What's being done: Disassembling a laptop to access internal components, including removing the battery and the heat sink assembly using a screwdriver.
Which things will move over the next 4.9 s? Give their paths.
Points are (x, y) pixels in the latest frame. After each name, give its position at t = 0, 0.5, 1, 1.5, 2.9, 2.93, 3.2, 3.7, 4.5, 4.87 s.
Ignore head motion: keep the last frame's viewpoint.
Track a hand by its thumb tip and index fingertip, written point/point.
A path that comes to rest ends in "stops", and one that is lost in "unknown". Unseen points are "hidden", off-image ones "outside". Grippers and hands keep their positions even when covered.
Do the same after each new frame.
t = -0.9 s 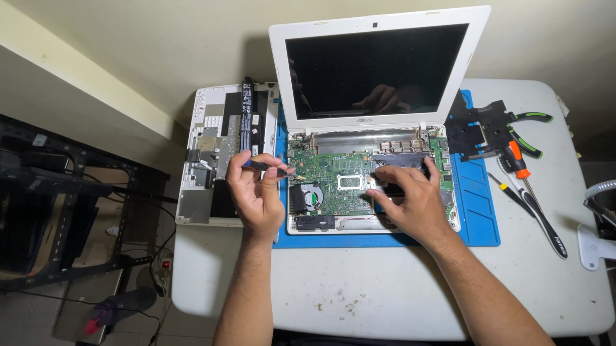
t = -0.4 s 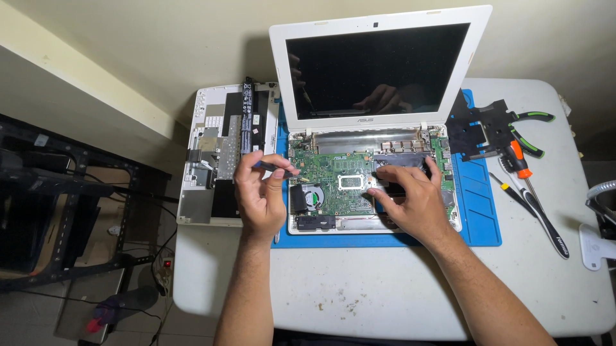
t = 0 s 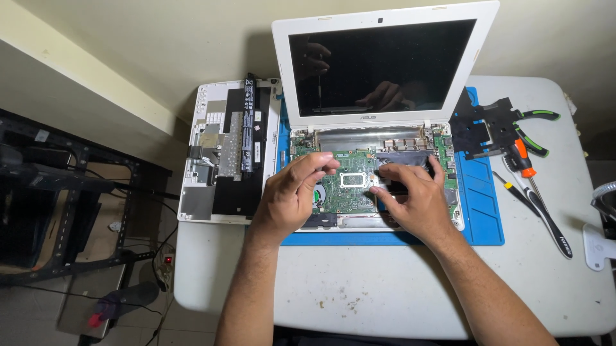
precision screwdriver with dark blue handle: (321, 172) (323, 162) (319, 160) (315, 157) (323, 163) (325, 163) (314, 159) (272, 158) (291, 171) (294, 172)
left hand: (323, 174)/(332, 154) (336, 169)/(329, 140) (330, 162)/(322, 137) (325, 160)/(317, 134) (333, 169)/(333, 135) (329, 168)/(336, 136) (325, 160)/(314, 134) (267, 147)/(229, 132) (271, 162)/(253, 148) (276, 158)/(254, 145)

